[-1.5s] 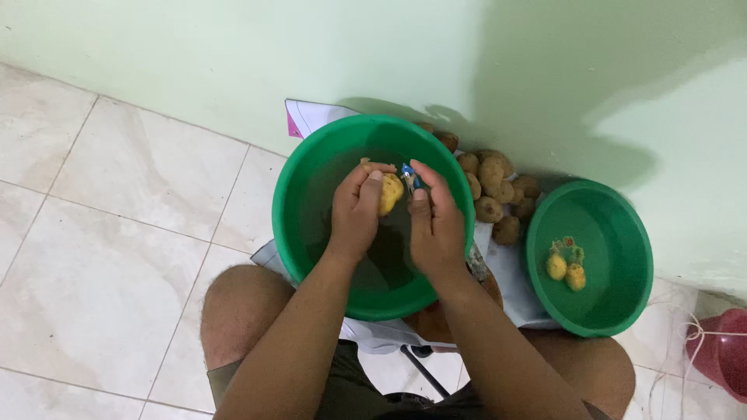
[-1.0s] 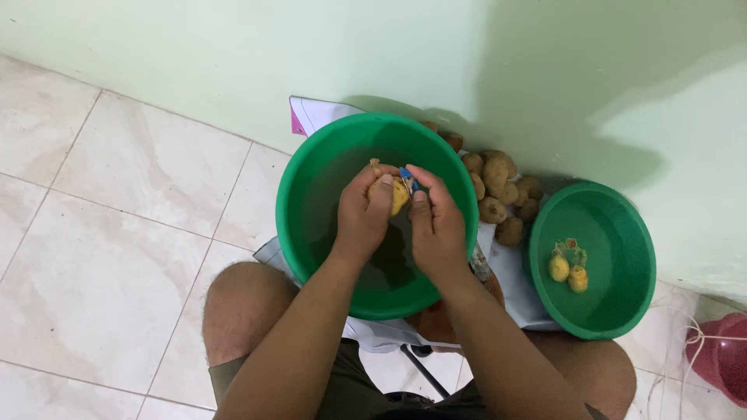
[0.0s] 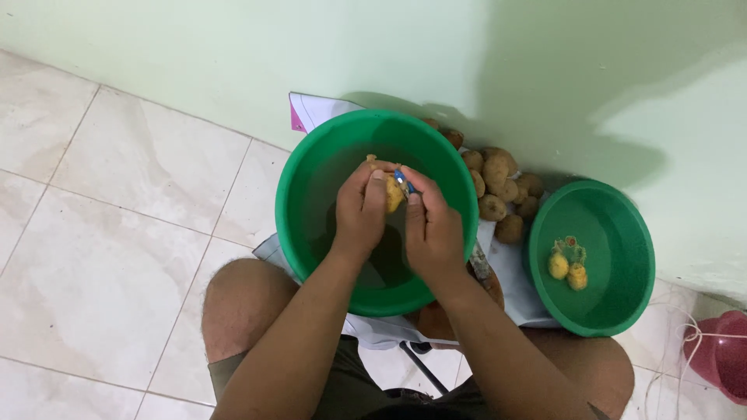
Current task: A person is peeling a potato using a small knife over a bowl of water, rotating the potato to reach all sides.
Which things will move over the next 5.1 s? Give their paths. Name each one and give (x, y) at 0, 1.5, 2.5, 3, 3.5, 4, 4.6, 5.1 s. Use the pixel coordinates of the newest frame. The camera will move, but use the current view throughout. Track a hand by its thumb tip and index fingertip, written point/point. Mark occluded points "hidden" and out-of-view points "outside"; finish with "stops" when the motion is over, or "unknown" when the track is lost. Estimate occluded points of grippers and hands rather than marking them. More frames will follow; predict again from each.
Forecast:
blue vegetable peeler: (405, 184) (401, 190) (413, 190) (392, 202) (402, 196) (402, 195) (398, 194) (381, 208)
left hand: (375, 172)/(399, 170) (371, 179)/(398, 176) (365, 169)/(399, 170) (365, 170)/(401, 174) (368, 173)/(402, 176) (370, 178)/(403, 177) (363, 178)/(392, 174) (359, 174)/(386, 167)
right hand: (418, 196)/(404, 162) (413, 201)/(402, 174) (424, 197)/(413, 168) (405, 213)/(394, 186) (414, 209)/(406, 182) (412, 210)/(406, 181) (408, 210)/(401, 182) (396, 218)/(385, 194)

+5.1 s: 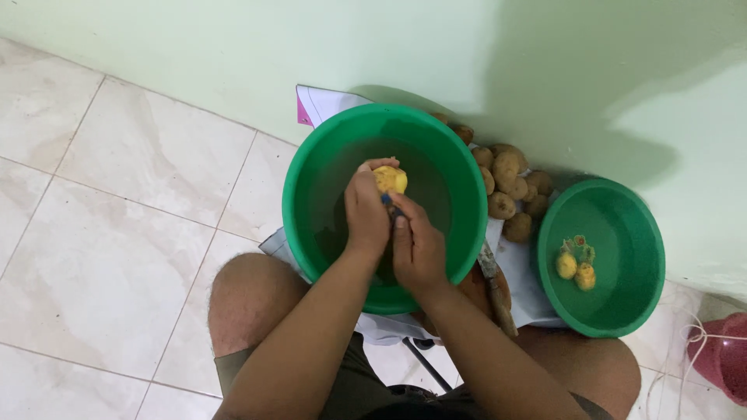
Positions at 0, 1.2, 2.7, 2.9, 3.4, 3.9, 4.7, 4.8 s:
partly peeled yellow potato: (390, 182) (403, 194) (411, 201) (412, 189) (399, 186) (369, 172) (375, 173) (380, 175)
blue vegetable peeler: (391, 207) (421, 184) (429, 188) (409, 199) (448, 184) (402, 213) (423, 185) (428, 173)
left hand: (369, 171)/(397, 165) (382, 167)/(413, 170) (387, 173)/(422, 175) (388, 171)/(427, 176) (367, 164)/(407, 161) (338, 156)/(372, 144) (345, 153)/(381, 145) (350, 154)/(385, 146)
right hand: (406, 217)/(395, 192) (434, 196)/(421, 166) (446, 196)/(430, 167) (420, 212)/(409, 183) (462, 200)/(453, 168) (408, 222)/(400, 202) (442, 200)/(429, 178) (445, 195)/(435, 160)

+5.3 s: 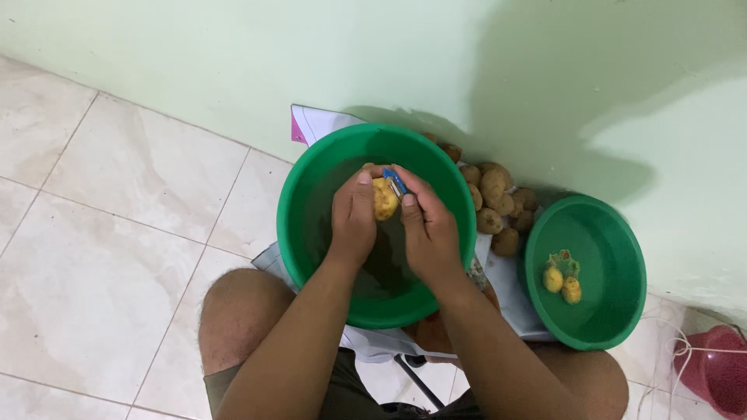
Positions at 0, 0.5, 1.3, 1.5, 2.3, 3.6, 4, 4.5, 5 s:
blue vegetable peeler: (396, 184) (395, 190) (404, 192) (401, 189) (398, 201) (389, 206) (385, 213) (407, 190) (405, 197)
left hand: (362, 176)/(392, 175) (366, 180)/(395, 184) (358, 180)/(394, 179) (365, 183)/(397, 187) (357, 183)/(393, 179) (361, 180)/(394, 185) (360, 176)/(393, 179) (368, 170)/(409, 179) (365, 179)/(404, 186)
right hand: (410, 197)/(396, 166) (409, 203)/(394, 174) (423, 207)/(411, 175) (418, 202)/(406, 170) (414, 218)/(405, 187) (403, 223)/(396, 193) (398, 227)/(390, 198) (420, 202)/(410, 171) (419, 212)/(409, 182)

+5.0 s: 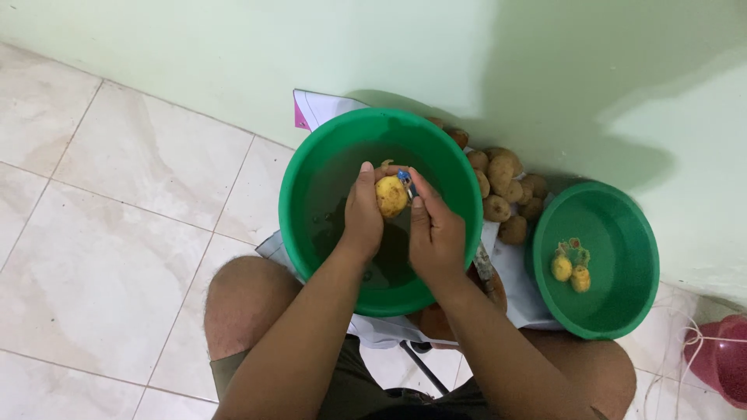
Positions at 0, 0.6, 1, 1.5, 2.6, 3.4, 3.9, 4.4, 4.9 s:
partly peeled yellow potato: (391, 196) (390, 193) (390, 196) (390, 197) (376, 183) (372, 190) (369, 195) (364, 212) (366, 211)
blue vegetable peeler: (409, 186) (406, 183) (401, 190) (402, 191) (405, 202) (433, 215) (437, 232) (419, 209) (423, 200)
left hand: (367, 167)/(408, 173) (363, 160)/(413, 166) (368, 167)/(412, 173) (367, 166)/(410, 175) (389, 188)/(371, 167) (379, 229)/(363, 234) (383, 194)/(366, 191) (355, 203)/(366, 192) (368, 207)/(367, 188)
right hand: (423, 200)/(413, 170) (422, 197)/(412, 166) (412, 207)/(406, 178) (411, 207)/(407, 177) (422, 222)/(409, 196) (450, 230)/(432, 203) (444, 241)/(436, 226) (437, 219)/(431, 212) (435, 218)/(430, 205)

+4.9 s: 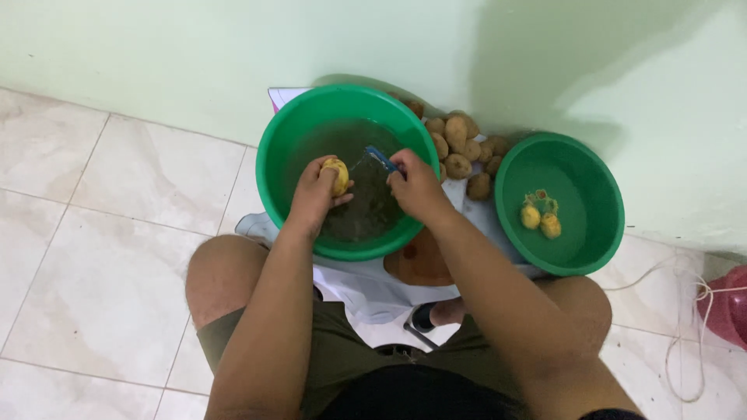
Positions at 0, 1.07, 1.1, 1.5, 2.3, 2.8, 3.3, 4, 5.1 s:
partly peeled yellow potato: (335, 176) (358, 170) (357, 170) (359, 169) (355, 166) (352, 163) (352, 161) (349, 167) (346, 154)
blue vegetable peeler: (383, 160) (364, 156) (363, 155) (359, 153) (355, 156) (356, 151) (356, 152) (352, 156) (364, 154)
left hand: (334, 170)/(334, 158) (349, 141)/(375, 154) (349, 142)/(375, 156) (351, 143)/(367, 165) (345, 132)/(372, 147) (339, 132)/(371, 147) (337, 134)/(365, 142) (332, 129)/(368, 158) (313, 127)/(363, 137)
right hand: (396, 175)/(390, 164) (382, 163)/(370, 134) (381, 162)/(369, 132) (372, 165)/(359, 138) (365, 168)/(353, 139) (369, 161)/(360, 131) (368, 169)/(360, 139) (364, 169)/(355, 143) (367, 164)/(363, 144)

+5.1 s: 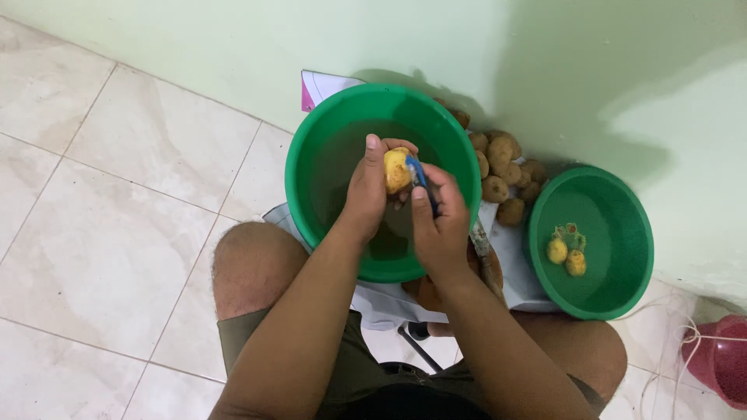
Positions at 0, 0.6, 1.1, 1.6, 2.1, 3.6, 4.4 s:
partly peeled yellow potato: (397, 169) (397, 176) (394, 169) (401, 164) (404, 162) (354, 153) (376, 159)
blue vegetable peeler: (418, 174) (408, 172) (404, 171) (415, 169) (428, 173) (399, 179) (391, 160)
left hand: (368, 136)/(416, 152) (381, 143)/(416, 159) (370, 153)/(405, 150) (384, 155)/(406, 141) (387, 151)/(402, 137) (332, 130)/(355, 131) (355, 132)/(398, 133)
right hand: (420, 186)/(418, 163) (418, 187)/(410, 152) (413, 188)/(406, 156) (419, 188)/(418, 154) (435, 185)/(429, 153) (409, 190)/(401, 172) (402, 177)/(394, 143)

